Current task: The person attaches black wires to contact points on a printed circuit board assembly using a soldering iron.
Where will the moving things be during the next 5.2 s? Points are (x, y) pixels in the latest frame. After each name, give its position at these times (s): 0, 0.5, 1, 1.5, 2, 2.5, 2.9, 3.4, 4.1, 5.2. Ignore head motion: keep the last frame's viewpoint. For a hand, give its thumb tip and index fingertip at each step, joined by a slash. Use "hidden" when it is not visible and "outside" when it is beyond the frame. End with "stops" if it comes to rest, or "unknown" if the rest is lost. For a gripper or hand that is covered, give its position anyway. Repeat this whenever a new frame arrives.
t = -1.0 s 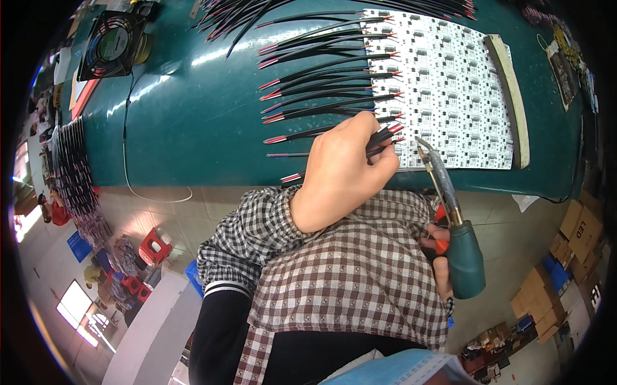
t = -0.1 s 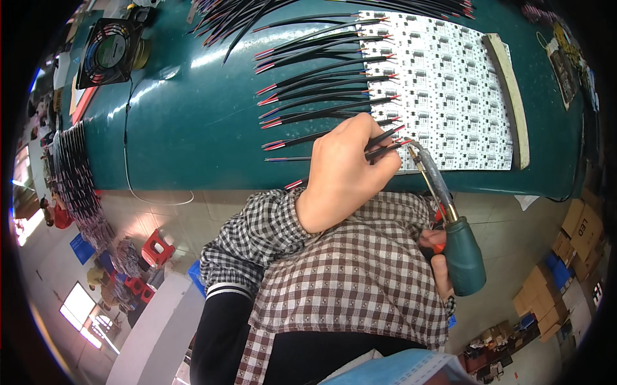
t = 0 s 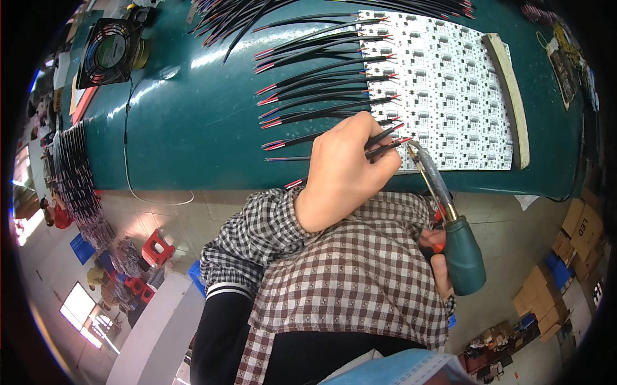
soldering iron with green handle: (455, 226) (454, 226) (457, 229) (455, 227) (451, 229) (451, 232) (448, 234) (450, 239) (470, 233) (451, 233)
small bunch of black wires: (380, 144) (380, 143) (378, 140) (381, 135) (384, 136) (381, 136) (378, 137) (377, 139) (318, 165) (370, 141)
left hand: (385, 148)/(371, 142) (390, 147)/(372, 142) (386, 145)/(369, 141) (390, 141)/(377, 135) (388, 141)/(373, 136) (387, 142)/(371, 136) (385, 145)/(373, 140) (384, 147)/(372, 142) (355, 162)/(386, 140) (376, 151)/(370, 146)
right hand: (425, 258)/(436, 231) (426, 254)/(435, 229) (427, 262)/(437, 232) (427, 259)/(440, 231) (422, 258)/(433, 235) (422, 264)/(436, 238) (416, 266)/(434, 236) (423, 270)/(432, 248) (450, 266)/(458, 225) (420, 263)/(432, 241)

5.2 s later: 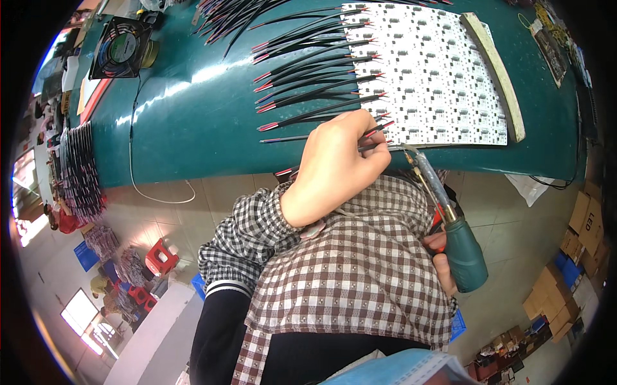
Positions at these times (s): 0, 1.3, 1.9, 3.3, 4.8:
small bunch of black wires: (368, 136) (372, 140) (375, 141) stops
right hand: (425, 259)/(436, 237) (427, 256)/(440, 226) (425, 252)/(438, 230) (429, 252)/(443, 221) (428, 251)/(441, 223)

